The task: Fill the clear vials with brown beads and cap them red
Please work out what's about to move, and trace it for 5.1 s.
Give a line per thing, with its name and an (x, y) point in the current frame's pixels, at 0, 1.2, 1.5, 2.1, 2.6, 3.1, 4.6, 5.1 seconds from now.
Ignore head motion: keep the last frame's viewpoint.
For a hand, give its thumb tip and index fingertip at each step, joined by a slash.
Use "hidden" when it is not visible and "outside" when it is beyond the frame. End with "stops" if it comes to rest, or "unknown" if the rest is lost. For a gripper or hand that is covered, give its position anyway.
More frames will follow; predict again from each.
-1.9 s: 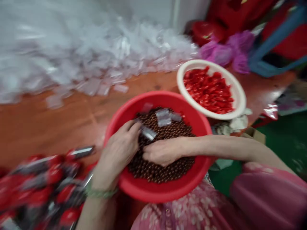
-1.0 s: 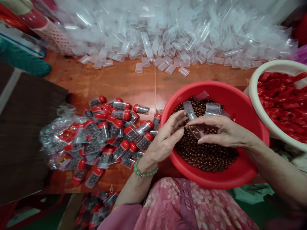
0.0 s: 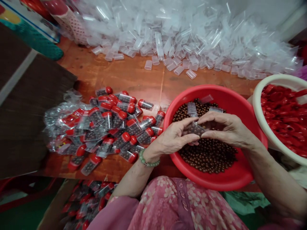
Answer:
red vial cap: hidden hidden hidden (223, 135) (205, 120) (206, 120) (203, 120) (203, 119)
left hand: (202, 138)/(206, 120) (203, 138)/(207, 132) (202, 136)/(205, 132) (200, 137)/(204, 133) (203, 133)/(205, 132) (203, 134)/(205, 132) (198, 128)/(197, 130) (197, 128)/(196, 129)
right hand: (201, 135)/(196, 125) (227, 125)/(224, 119) (233, 125)/(231, 125) (221, 137)/(220, 134) (216, 126)/(217, 122) (208, 122)/(209, 114) (205, 124)/(200, 112) (205, 125)/(202, 113)

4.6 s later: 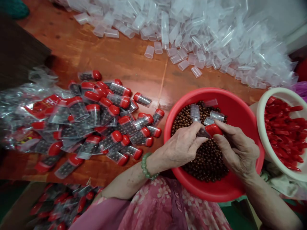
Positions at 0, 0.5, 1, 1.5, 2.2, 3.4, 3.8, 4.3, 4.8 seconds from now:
clear plastic vial: (203, 133) (203, 133) (201, 131) (203, 130) (201, 129) (205, 145) (116, 125) hidden hidden
red vial cap: (213, 130) (212, 128) (209, 127) (212, 127) (211, 126) (203, 131) (121, 115) hidden hidden
left hand: (206, 138)/(204, 140) (205, 138)/(203, 139) (204, 138)/(200, 140) (205, 137)/(201, 139) (205, 135)/(201, 138) (217, 138)/(207, 142) (131, 120)/(130, 114) (176, 124)/(181, 112) (219, 138)/(224, 127)
right hand: (214, 135)/(212, 121) (213, 135)/(212, 122) (209, 135)/(212, 124) (213, 132)/(214, 121) (211, 134)/(213, 122) (190, 150)/(201, 123) (224, 129)/(220, 116) (212, 127)/(210, 121) (230, 147)/(225, 143)

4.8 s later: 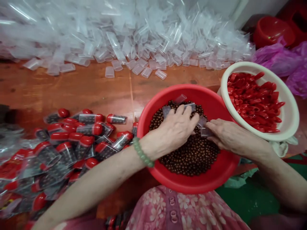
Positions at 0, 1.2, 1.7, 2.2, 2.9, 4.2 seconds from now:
bunch of empty clear vials: (185, 111) hidden hidden hidden (181, 117) (176, 113)
left hand: (193, 131)/(196, 118) (177, 113)/(177, 115) (178, 112)/(178, 114) (180, 111)/(183, 111) (173, 114)/(184, 111) (168, 130)/(172, 127)
right hand: (210, 135)/(205, 132) (191, 119)/(189, 116) (179, 152)/(165, 142) (185, 130)/(179, 130) (195, 144)/(181, 139) unknown

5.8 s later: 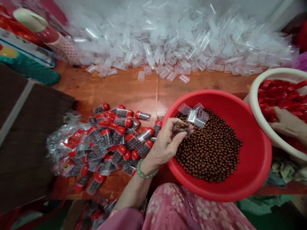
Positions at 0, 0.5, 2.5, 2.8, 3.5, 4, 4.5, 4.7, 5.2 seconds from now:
clear plastic vial: (182, 128) (190, 132) (188, 129) (187, 129) (185, 131) (190, 138) (190, 135) (189, 134) (184, 127)
left hand: (186, 132)/(185, 126) (192, 136)/(195, 130) (194, 135)/(194, 128) (193, 134)/(194, 127) (194, 138)/(196, 131) (204, 151)/(208, 134) (205, 147)/(203, 138) (201, 143)/(200, 134) (194, 131)/(191, 126)

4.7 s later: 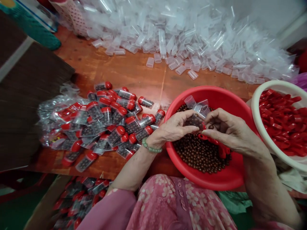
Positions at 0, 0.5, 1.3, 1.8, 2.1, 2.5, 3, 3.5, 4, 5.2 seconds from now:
clear plastic vial: (194, 121) (190, 115) (191, 116) (189, 115) (188, 114) (186, 113) (189, 112) (192, 114) stops
red vial cap: hidden hidden (204, 120) (199, 122) (201, 122) (199, 121) (202, 116) (205, 116) (201, 107) (201, 108)
left hand: (206, 130)/(205, 123) (200, 120)/(196, 115) (202, 124)/(199, 116) (199, 122)/(196, 114) (199, 121)/(196, 114) (201, 120)/(195, 114) (196, 123)/(200, 111) (200, 122)/(205, 112) (200, 122)/(207, 116) (201, 118)/(205, 116)
right hand: (202, 132)/(204, 124) (210, 135)/(206, 132) (209, 118)/(202, 119) (201, 123)/(197, 120) (208, 125)/(206, 120) (201, 127)/(200, 119) (204, 121)/(198, 112) (207, 117)/(204, 111) (203, 112)/(200, 103) (206, 114)/(198, 106)

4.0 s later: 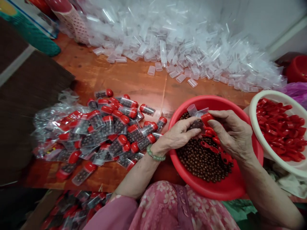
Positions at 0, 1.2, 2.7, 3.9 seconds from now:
clear plastic vial: (197, 126) (197, 125) (195, 124) (204, 117)
red vial cap: (206, 118) (205, 118) (200, 119) (210, 106)
left hand: (205, 132)/(211, 125) (207, 129)/(209, 125) (202, 127)/(205, 128) (180, 104)/(199, 112)
right hand: (208, 122)/(205, 114) (211, 124)/(203, 117) (201, 121)/(198, 111) (190, 126)/(204, 101)

